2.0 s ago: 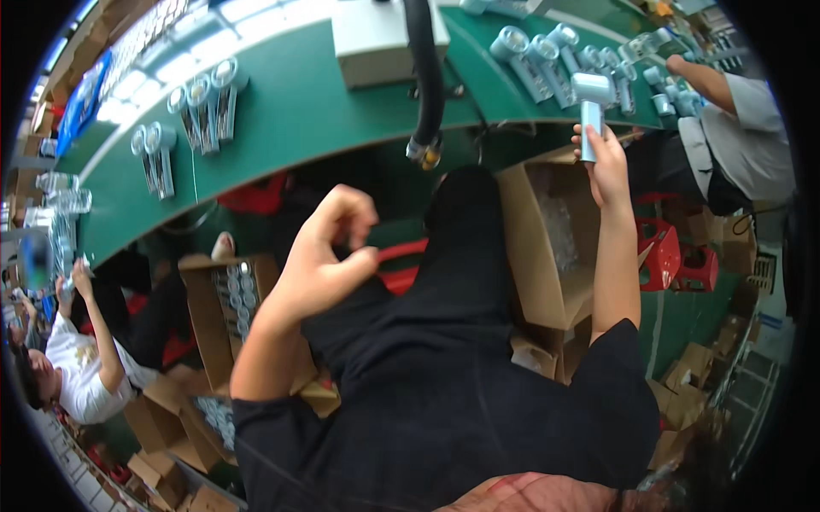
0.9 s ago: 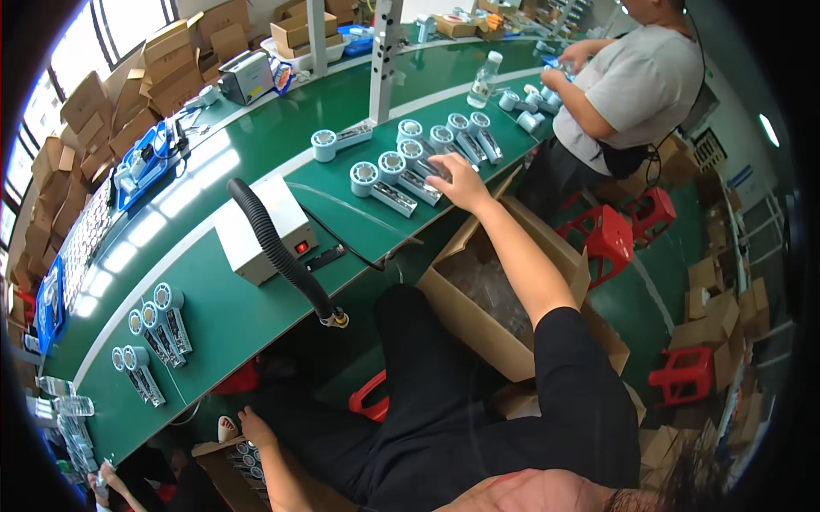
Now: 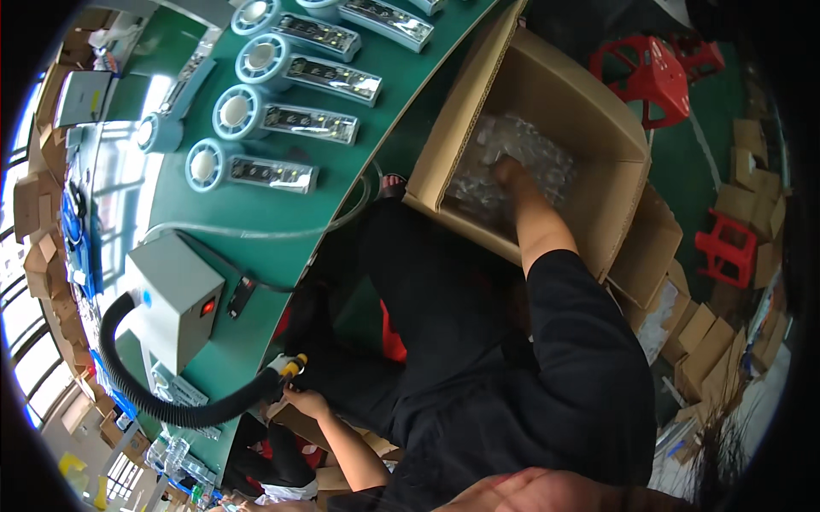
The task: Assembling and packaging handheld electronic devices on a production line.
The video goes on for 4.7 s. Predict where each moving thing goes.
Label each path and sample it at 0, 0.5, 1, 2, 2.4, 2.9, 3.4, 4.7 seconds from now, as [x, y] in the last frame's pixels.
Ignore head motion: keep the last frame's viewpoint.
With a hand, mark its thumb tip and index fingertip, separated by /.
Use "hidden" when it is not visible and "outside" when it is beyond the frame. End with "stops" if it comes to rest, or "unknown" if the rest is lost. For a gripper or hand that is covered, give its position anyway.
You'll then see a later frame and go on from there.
light blue handheld fan: hidden hidden hidden [175, 352] [299, 414] [353, 401] [349, 365] [316, 318]
clear plastic cover: hidden hidden [514, 126] [522, 198] [346, 300] [332, 301] [316, 293] [351, 274]
left hand: [300, 391]/[289, 383] [291, 391]/[282, 383] [292, 384]/[281, 376] [187, 357]/[168, 356] [305, 423]/[279, 388] [322, 405]/[323, 375] [324, 364]/[327, 338] [283, 322]/[290, 305]
right hand: [524, 131]/[522, 133] [496, 161]/[504, 166] [497, 138]/[506, 137] [504, 214]/[509, 187] [335, 299]/[333, 290] [324, 311]/[322, 301] [315, 286]/[311, 292] [341, 254]/[339, 267]

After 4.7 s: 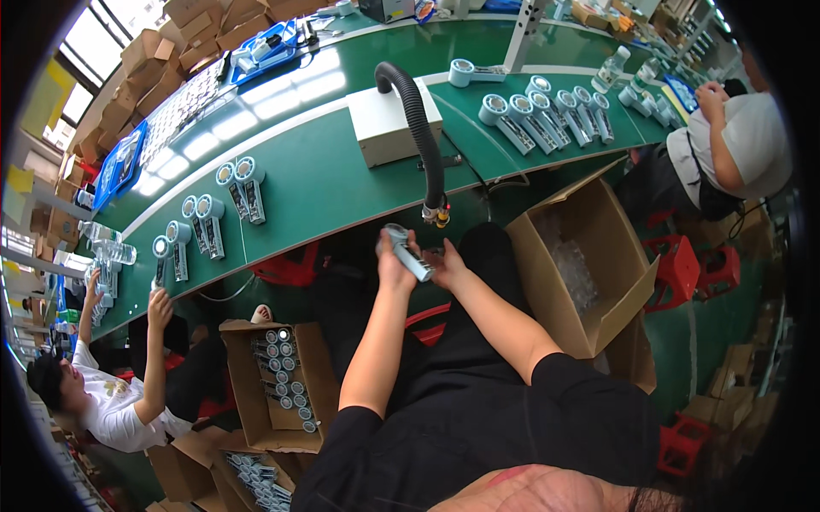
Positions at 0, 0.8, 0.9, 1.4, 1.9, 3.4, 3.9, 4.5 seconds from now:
light blue handheld fan: [406, 251] [362, 283] [356, 280] [346, 279] [376, 279] [472, 307] [642, 124] [634, 100]
light blue handheld fan: [251, 187] [251, 187] [251, 187] [251, 187] [251, 187] [251, 187] [252, 173] [277, 228]
clear plastic cover: [433, 256] [405, 297] [408, 295] [407, 301] [421, 291] [494, 309] hidden hidden
left hand: [384, 232]/[395, 229] [334, 270]/[330, 264] [329, 271]/[322, 264] [311, 276]/[307, 262] [353, 271]/[347, 255] [453, 271]/[456, 285] [261, 187]/[240, 181] [276, 227]/[275, 215]
right hand: [442, 236]/[429, 246] [422, 310]/[414, 290] [423, 310]/[414, 288] [453, 263]/[413, 273] [458, 256]/[416, 272] [492, 326]/[477, 295] [607, 112]/[609, 123] [645, 163]/[645, 165]

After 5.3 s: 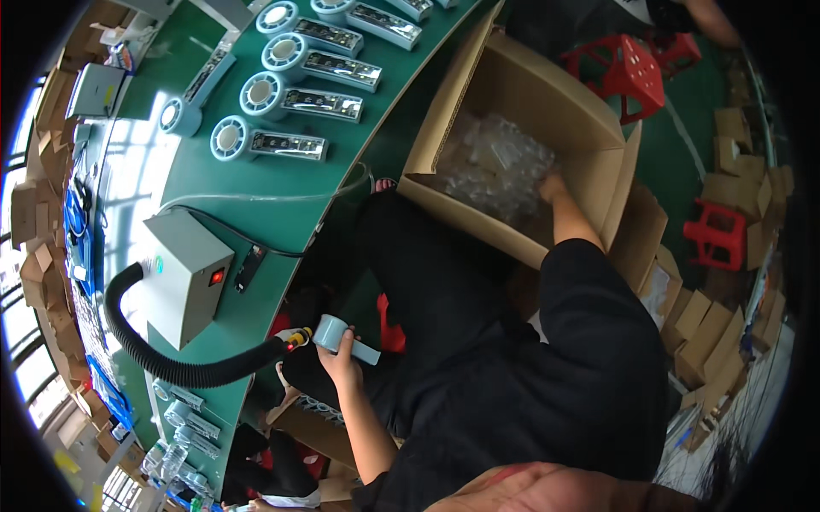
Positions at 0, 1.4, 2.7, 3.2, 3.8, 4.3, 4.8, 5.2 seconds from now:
light blue handheld fan: [345, 340] [321, 324] [330, 303] [333, 386] [346, 373] [349, 376] [353, 368] [356, 362]
clear plastic cover: hidden hidden [441, 200] [324, 277] [328, 270] [323, 297] [320, 276] [330, 273]
left hand: [344, 332]/[322, 323] [297, 315]/[310, 296] [308, 306]/[312, 287] [311, 390]/[308, 371] [324, 376]/[324, 355] [330, 376]/[331, 356] unknown
right hand: [547, 172]/[552, 170] [525, 213]/[528, 210] [464, 172]/[449, 164] [315, 271]/[319, 276] [322, 262]/[321, 266] [320, 305]/[315, 290] [320, 263]/[319, 270] [332, 259]/[327, 274]

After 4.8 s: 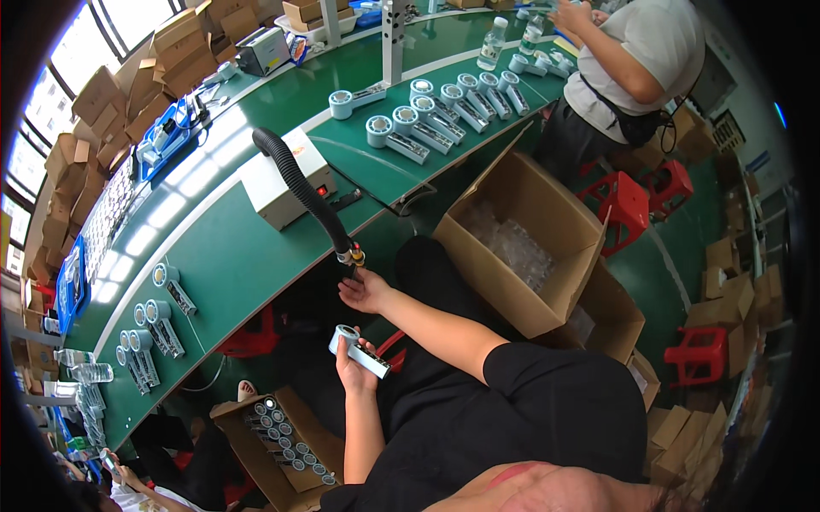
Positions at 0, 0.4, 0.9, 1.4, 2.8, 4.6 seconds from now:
light blue handheld fan: [355, 354] [362, 348] [365, 346] [359, 268] [290, 374] [389, 399]
clear plastic cover: [352, 279] [363, 277] [359, 279] [416, 254] [356, 340] [405, 378]
right hand: [358, 267]/[353, 275] [370, 267]/[361, 276] [355, 281]/[352, 273] [419, 238]/[408, 237] [369, 314]/[359, 330] [411, 362]/[407, 365]

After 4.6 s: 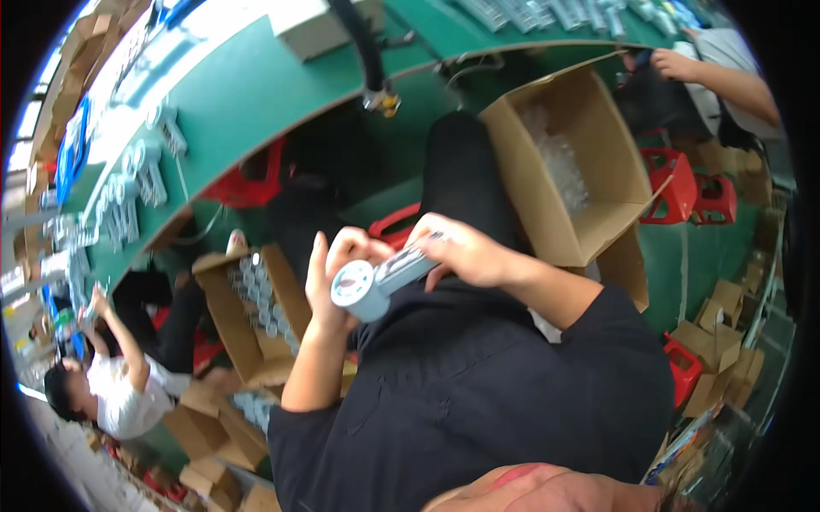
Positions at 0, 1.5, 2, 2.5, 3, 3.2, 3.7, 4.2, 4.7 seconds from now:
light blue handheld fan: [382, 278] [422, 231] [626, 10] stops
light blue handheld fan: [168, 127] [168, 127] [168, 127] [171, 112] [348, 176] [382, 176] [379, 160] [381, 170] [370, 177]
clear plastic cover: [410, 257] [453, 221] hidden hidden hidden hidden hidden hidden hidden
left hand: [315, 229]/[364, 242] [363, 187]/[397, 201] [221, 148]/[210, 149] [183, 115]/[161, 125] [356, 208]/[366, 171] [370, 180]/[382, 162] [358, 154]/[369, 140] [367, 152]/[364, 150] [369, 163]/[359, 161]
right hand: [423, 240]/[416, 242] [462, 233]/[443, 214] [609, 18]/[597, 6] [659, 60]/[661, 68] [591, 147]/[585, 152] [527, 159]/[529, 172] [528, 136]/[544, 147] [539, 134]/[544, 135] [535, 131]/[543, 133]

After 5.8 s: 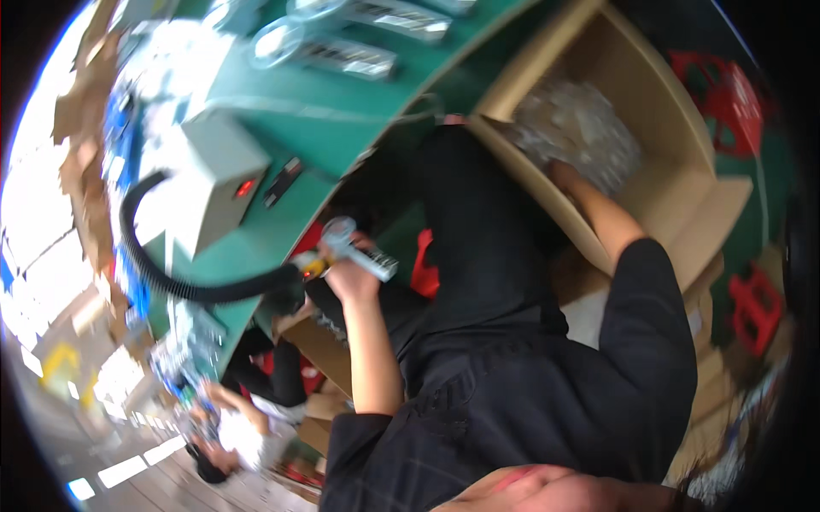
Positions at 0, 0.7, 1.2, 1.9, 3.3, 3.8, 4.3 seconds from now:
light blue handheld fan: [355, 248] [315, 295] [288, 388] [277, 392] [397, 430] [406, 481] [390, 504]
clear plastic cover: hidden [591, 119] [361, 202] [358, 340] [429, 398] [433, 426] [438, 458]
left hand: [321, 240]/[333, 226] [286, 288]/[291, 268] [274, 374]/[265, 366] [274, 380]/[258, 367] [368, 375]/[392, 380] [393, 458]/[421, 446] [387, 448]/[416, 434]
right hand: [544, 142]/[549, 138] [573, 123]/[569, 110] [363, 200]/[357, 205] [364, 345]/[356, 333] [412, 375]/[411, 383] [468, 448]/[445, 431] [437, 474]/[427, 460]

